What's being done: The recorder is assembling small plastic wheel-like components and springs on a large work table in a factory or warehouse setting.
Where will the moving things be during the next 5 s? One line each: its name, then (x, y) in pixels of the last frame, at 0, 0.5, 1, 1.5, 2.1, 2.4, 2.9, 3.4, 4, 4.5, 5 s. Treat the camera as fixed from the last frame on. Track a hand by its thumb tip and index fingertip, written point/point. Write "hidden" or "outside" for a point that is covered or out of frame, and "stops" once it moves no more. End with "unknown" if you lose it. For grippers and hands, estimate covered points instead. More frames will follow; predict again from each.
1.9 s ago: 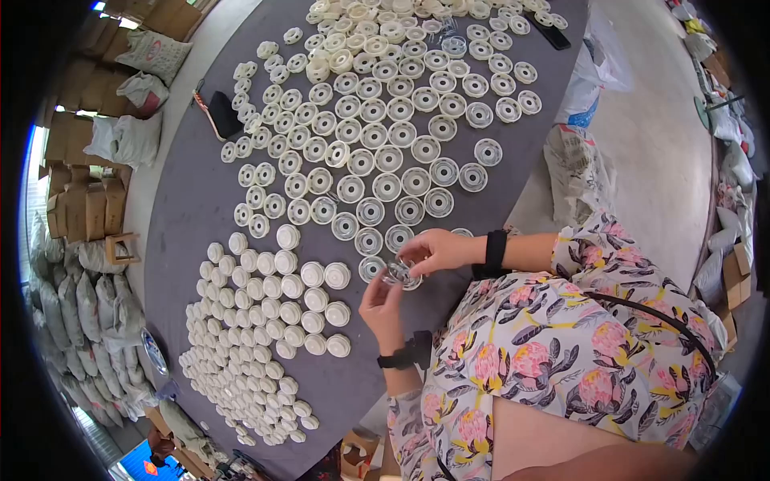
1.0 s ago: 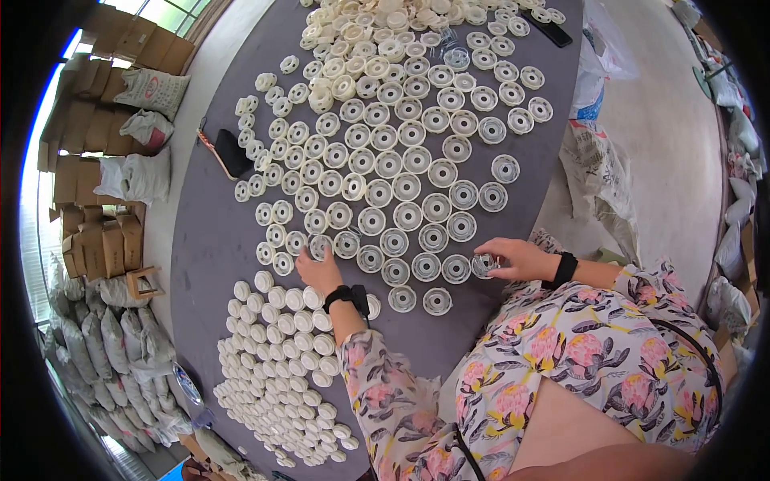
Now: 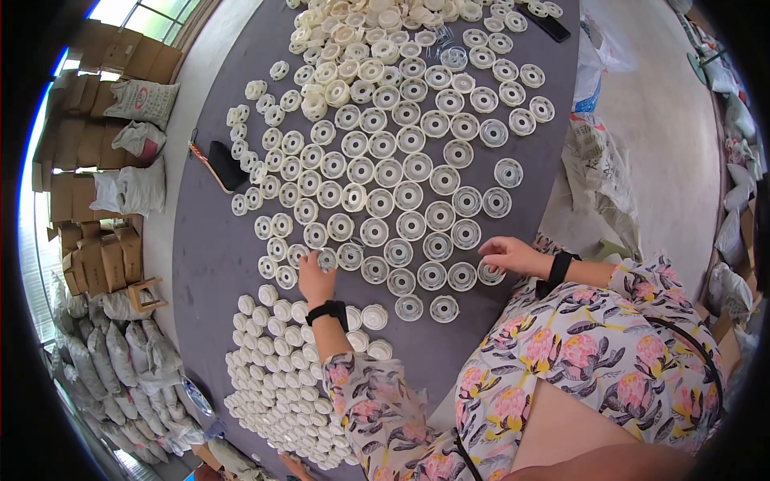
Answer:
small tangle of metal springs: (444, 36) (444, 36) (444, 36) (444, 36) (448, 22) (451, 15) (511, 175) (482, 296) (463, 272) (460, 297) (474, 244)
metal coil spring: (324, 259) (299, 245) (318, 233) hidden hidden hidden hidden hidden hidden hidden hidden
left hand: (332, 272)/(317, 253) (307, 243)/(295, 244) (326, 242)/(314, 233) (395, 249)/(392, 249) (523, 241)/(519, 245) (527, 233)/(523, 238) (508, 182)/(482, 178) (486, 296)/(464, 294) (438, 320)/(447, 307) (467, 308)/(442, 297) (466, 306)/(476, 305)
right hand: (485, 259)/(480, 254) (481, 258)/(477, 255) (492, 251)/(488, 247) (536, 136)/(531, 137) (451, 51)/(429, 46) (452, 18)/(442, 11) (497, 163)/(492, 173) (474, 281)/(455, 280) (450, 258)/(444, 268) (467, 291)/(455, 290) (477, 271)/(455, 251)

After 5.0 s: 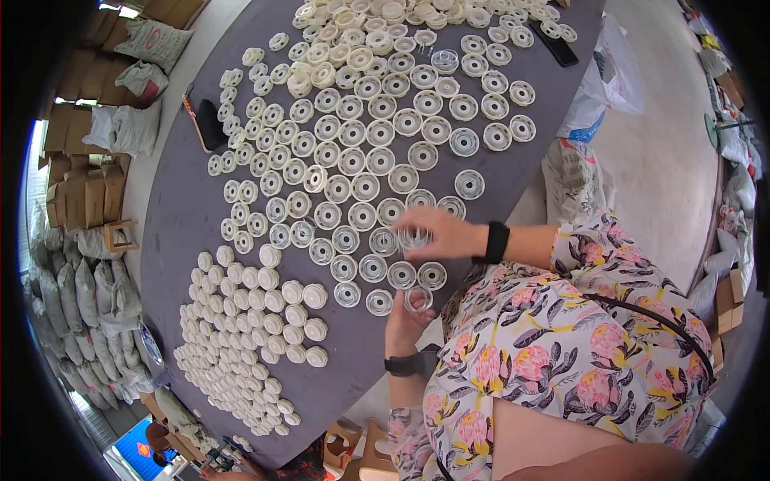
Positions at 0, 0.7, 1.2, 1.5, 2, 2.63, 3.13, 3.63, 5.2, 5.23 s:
small tangle of metal springs: (414, 237) (380, 189) (377, 235) (386, 242) (401, 229) (404, 226) (395, 213) (397, 225) hidden hidden
left hand: (401, 295)/(411, 296) (380, 240)/(359, 235) (388, 249)/(365, 235) (390, 250)/(372, 234) (376, 235)/(396, 230) (378, 232)/(400, 227) (385, 239)/(365, 221) (359, 261)/(370, 244) (329, 203)/(321, 205) (323, 209)/(315, 211)
right hand: (413, 263)/(397, 240) (382, 208)/(381, 185) (360, 215)/(371, 216) (382, 223)/(384, 240) (403, 199)/(403, 207) (399, 234)/(394, 224) (396, 208)/(391, 212) (400, 228)/(397, 217) (420, 194)/(416, 194) (421, 195)/(417, 195)

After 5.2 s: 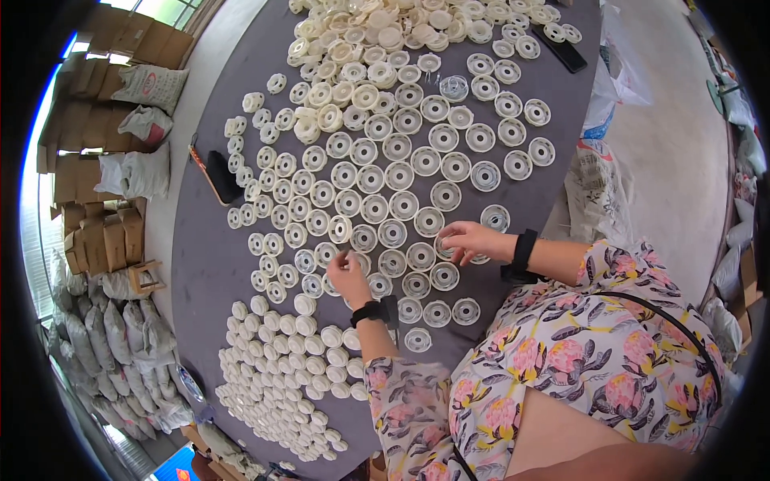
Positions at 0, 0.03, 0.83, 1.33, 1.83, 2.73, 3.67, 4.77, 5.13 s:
small clump of metal springs: (454, 88) (454, 88) (454, 88) (454, 88) (452, 85) (428, 79) (451, 89) (459, 221) (455, 310)
left hand: (353, 253)/(345, 254) (348, 260)/(340, 262) (326, 288)/(322, 288) (342, 276)/(339, 273) (401, 288)/(396, 286) (448, 285)/(443, 286) (505, 230)/(491, 230) (458, 342)/(460, 334) (396, 334)/(382, 332)
right hand: (442, 242)/(438, 238) (444, 243)/(440, 239) (453, 250)/(449, 250) (475, 212)/(471, 214) (455, 90)/(451, 69) (431, 85)/(424, 80) (468, 98)/(453, 85) (457, 216)/(450, 212) (450, 301)/(447, 300)

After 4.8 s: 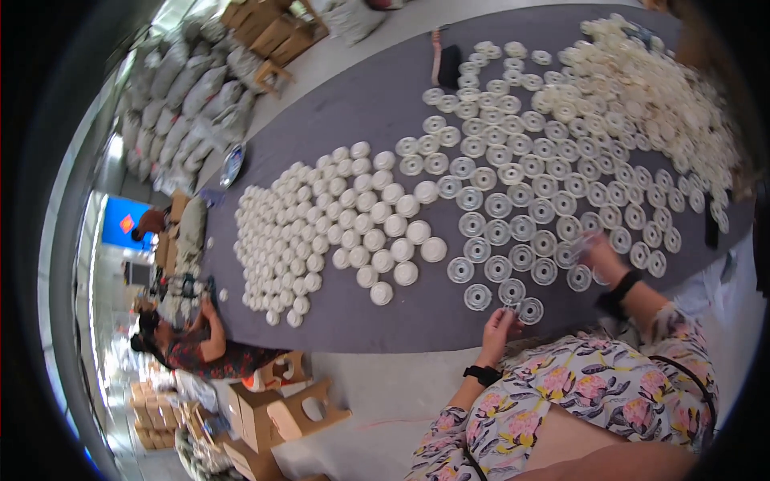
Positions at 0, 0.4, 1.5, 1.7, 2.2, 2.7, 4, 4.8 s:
small clump of metal springs: (580, 247) (536, 291) (515, 233) (496, 237) (494, 191) (494, 201) hidden hidden
metal coil spring: hidden hidden hidden hidden (428, 208) (408, 169) hidden hidden
left hand: (510, 316)/(514, 314) (478, 271)/(468, 261) (514, 250)/(514, 223) (490, 252)/(490, 226) (426, 212)/(424, 205) (415, 186)/(408, 175) (475, 186)/(470, 174) (607, 336)/(612, 333)
right hand: (580, 244)/(577, 238) (536, 284)/(532, 283) (525, 227)/(513, 234) (503, 235)/(497, 237) (486, 198)/(499, 187) (505, 192)/(505, 189) (578, 318)/(573, 314) (655, 328)/(651, 326)

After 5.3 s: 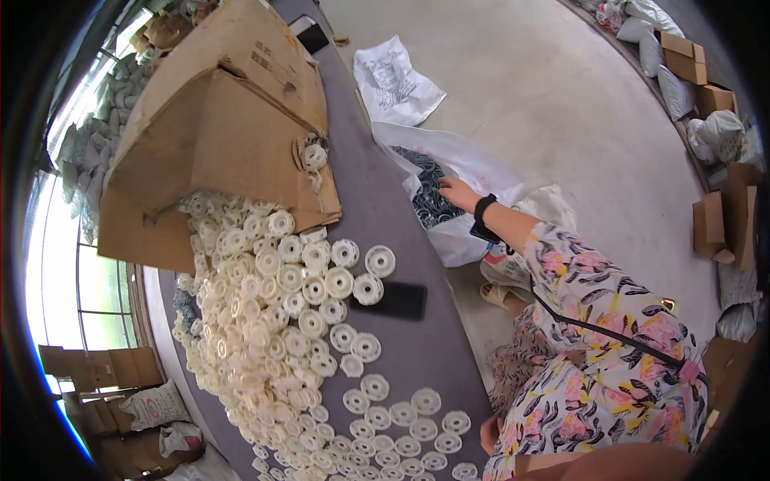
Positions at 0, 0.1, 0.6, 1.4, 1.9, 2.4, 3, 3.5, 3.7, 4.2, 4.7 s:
large bunch of metal springs: hidden hidden hidden (441, 213) (448, 200) (435, 300) (424, 440) (414, 449) (410, 452) (407, 451) (423, 463)
right hand: (438, 191)/(438, 179) (421, 193)/(424, 177) (416, 233)/(424, 209) (441, 205)/(446, 200) (449, 199)/(450, 195) (451, 299)/(437, 288) (437, 438)/(418, 435) (422, 445)/(404, 445) (420, 448)/(400, 450) (415, 450)/(397, 451) (433, 459)/(418, 468)

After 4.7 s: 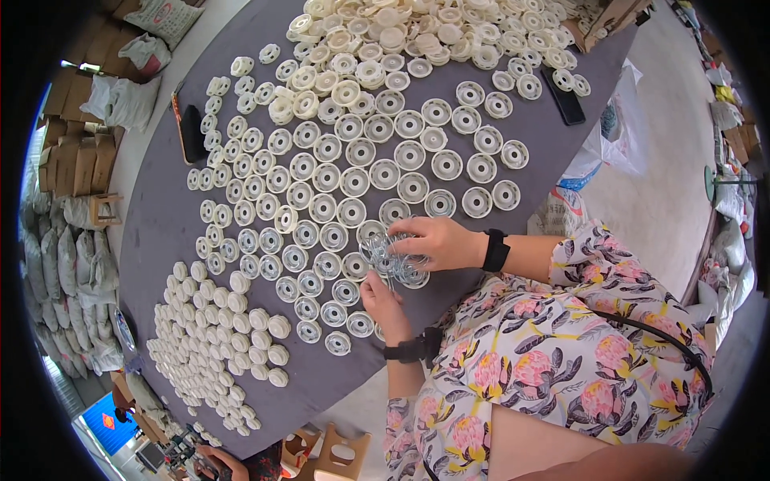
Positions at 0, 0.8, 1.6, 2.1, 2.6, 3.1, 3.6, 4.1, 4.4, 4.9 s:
large bunch of metal springs: (390, 257) (421, 252) (441, 250) (445, 227) (471, 210) (473, 198) (450, 201) (457, 195) (456, 190) (459, 177)
metal coil spring: hidden hidden hidden hidden (419, 195) (422, 178) stops
left hand: (369, 273)/(380, 283) (351, 255)/(346, 251) (387, 219)/(375, 213) (421, 223)/(414, 207) (430, 204)/(408, 188) (462, 227)/(450, 202) (431, 219)/(454, 215) (442, 217)/(467, 232) (430, 211)/(457, 236) (434, 197)/(433, 195)
right hand: (415, 262)/(396, 248) (435, 264)/(423, 242) (449, 255)/(436, 235) (453, 229)/(444, 211) (476, 216)/(471, 198) (477, 199)/(474, 183) (457, 203)/(450, 180) (462, 192)/(450, 168) (458, 192)/(453, 166) (466, 180)/(464, 151)

